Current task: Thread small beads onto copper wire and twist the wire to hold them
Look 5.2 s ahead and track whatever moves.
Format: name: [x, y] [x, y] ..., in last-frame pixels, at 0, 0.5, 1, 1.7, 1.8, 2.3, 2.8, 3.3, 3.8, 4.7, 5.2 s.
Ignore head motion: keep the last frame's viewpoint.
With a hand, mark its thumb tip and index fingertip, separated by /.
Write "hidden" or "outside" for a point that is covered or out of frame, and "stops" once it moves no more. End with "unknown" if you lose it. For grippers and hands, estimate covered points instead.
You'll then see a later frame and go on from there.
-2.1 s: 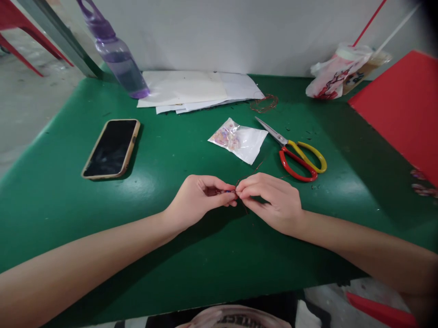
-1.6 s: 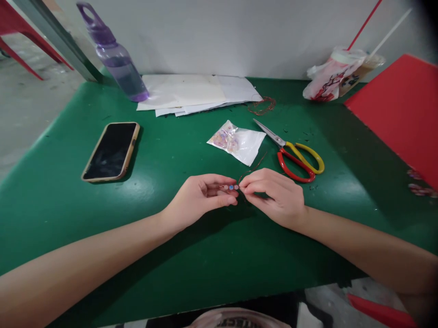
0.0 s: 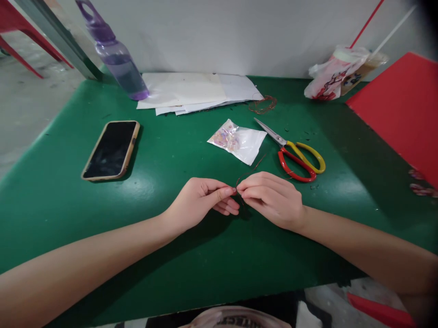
left hand: [235, 190]/[240, 197] [224, 178]/[234, 185] [231, 187]/[236, 182] [232, 188]/[238, 185] [232, 189]/[237, 183] [235, 195]/[236, 191] [234, 194]/[236, 191] [234, 192]/[235, 187] [233, 194]/[235, 190] [235, 187]/[237, 189] [235, 195]/[233, 198]
right hand: [245, 197]/[243, 200] [249, 188]/[247, 194] [248, 193]/[246, 197] [247, 192]/[246, 197] [247, 192]/[247, 197] [243, 196]/[241, 197] [240, 195]/[241, 190] [242, 194]/[243, 197] [242, 193]/[243, 196] [243, 191]/[244, 196] [243, 197]/[245, 203]

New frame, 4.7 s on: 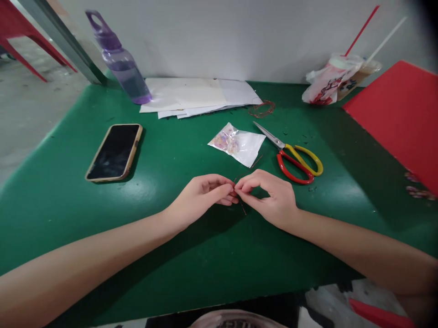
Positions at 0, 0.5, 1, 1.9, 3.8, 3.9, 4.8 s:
copper wire with beads: [235, 191] [233, 195] [231, 195] [227, 182] hidden hidden hidden
smartphone in tan case: [115, 152] [115, 152] [115, 152] [115, 152] [131, 167] [141, 170] [154, 164]
left hand: [235, 188]/[237, 189] [235, 195]/[233, 199] [232, 197]/[227, 201] [218, 183]/[213, 188] [140, 189]/[97, 159] [155, 196]/[108, 164] [173, 198]/[123, 160]
right hand: [243, 191]/[244, 196] [243, 197]/[245, 203] [247, 198]/[249, 207] [257, 187]/[252, 190] [162, 147]/[156, 153] [170, 141]/[152, 151] [180, 148]/[174, 154]

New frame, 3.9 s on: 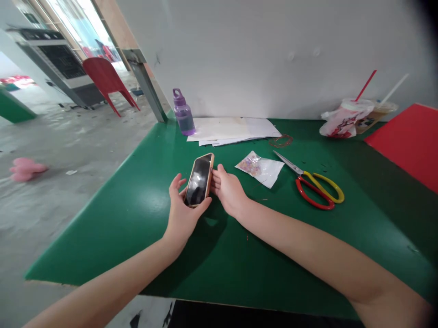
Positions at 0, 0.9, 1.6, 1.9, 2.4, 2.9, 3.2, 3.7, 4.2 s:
copper wire with beads: hidden hidden hidden [244, 232] [250, 200] [240, 197] [238, 197] stops
smartphone in tan case: [199, 180] [205, 178] [189, 171] [188, 170] [188, 170] [188, 170] [188, 170] [188, 169] [191, 177]
left hand: [207, 198]/[184, 175] [216, 202]/[191, 173] [198, 189]/[182, 166] [203, 190]/[198, 174] [235, 192]/[239, 180] [188, 181]/[189, 173] [188, 180]/[187, 176] [193, 185]/[183, 163] [195, 189]/[188, 169]
right hand: [219, 164]/[206, 169] [222, 169]/[217, 172] [209, 180]/[204, 180] [237, 207]/[229, 205] [271, 211]/[261, 206] [271, 206]/[261, 203] stops

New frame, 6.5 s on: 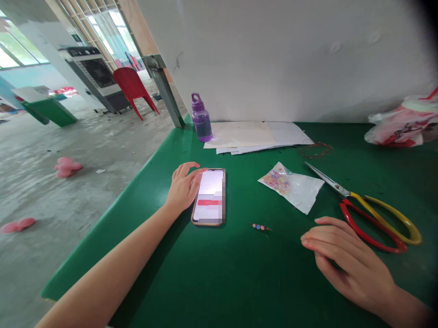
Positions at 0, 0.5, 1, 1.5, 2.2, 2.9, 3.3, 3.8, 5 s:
copper wire with beads: [268, 229] [269, 229] [269, 229] [269, 229] [268, 228] [268, 228] [270, 230] [272, 233] [289, 235]
left hand: [199, 176]/[207, 170] [201, 176]/[208, 174] [200, 175]/[207, 169] [201, 178]/[211, 175] [205, 189]/[219, 183] [219, 226]/[213, 208] [242, 257]/[230, 245] outside [279, 235]/[279, 236]
right hand: [319, 250]/[304, 248] [318, 250]/[304, 248] [319, 251]/[303, 248] [318, 250]/[303, 248] [318, 250]/[304, 249] [318, 251]/[303, 248] [320, 249]/[308, 248] [326, 249]/[316, 248] [316, 240]/[310, 240]

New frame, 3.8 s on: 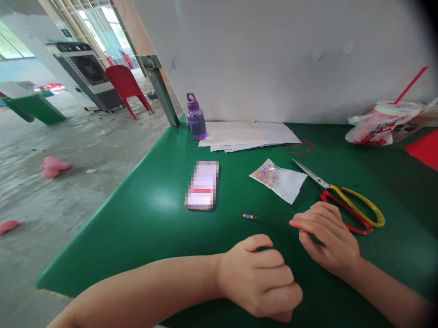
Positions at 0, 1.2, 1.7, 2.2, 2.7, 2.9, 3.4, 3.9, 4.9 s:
copper wire with beads: [257, 217] [272, 219] [264, 236] [262, 224] [279, 222] [279, 219] [279, 219] [232, 209] [231, 210]
small plastic bag of beads: [279, 180] [279, 180] [279, 180] [279, 180] [279, 180] [279, 180] [279, 180] [279, 180] [276, 171]
left hand: [295, 306]/[291, 289] [264, 219]/[264, 220] [264, 220]/[267, 218] [286, 232]/[283, 229] [276, 221]/[277, 224] [276, 218]/[277, 220] [277, 218]/[277, 221] [277, 219]/[276, 222] [276, 220]/[275, 225]
right hand: [302, 227]/[293, 226] [294, 221]/[290, 222] [296, 219]/[294, 221] [292, 228]/[290, 231] [290, 224]/[286, 226] [290, 221]/[288, 223] [291, 221]/[289, 223] [311, 193]/[309, 188] [290, 176]/[285, 172]

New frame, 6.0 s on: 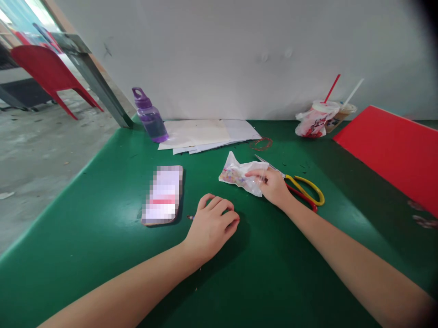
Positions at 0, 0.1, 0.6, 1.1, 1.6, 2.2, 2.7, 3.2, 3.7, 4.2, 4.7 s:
single small bead: hidden hidden hidden hidden hidden hidden hidden [262, 201] [255, 214] [250, 219] [249, 218]
right hand: [258, 179]/[247, 175] [258, 178]/[248, 176] [249, 183]/[240, 180] [247, 184]/[242, 180] [248, 187]/[243, 184] [248, 182]/[245, 179] [261, 179]/[259, 179] [264, 206]/[263, 198] [257, 219]/[252, 213] [251, 225]/[250, 220] [251, 222]/[249, 218]

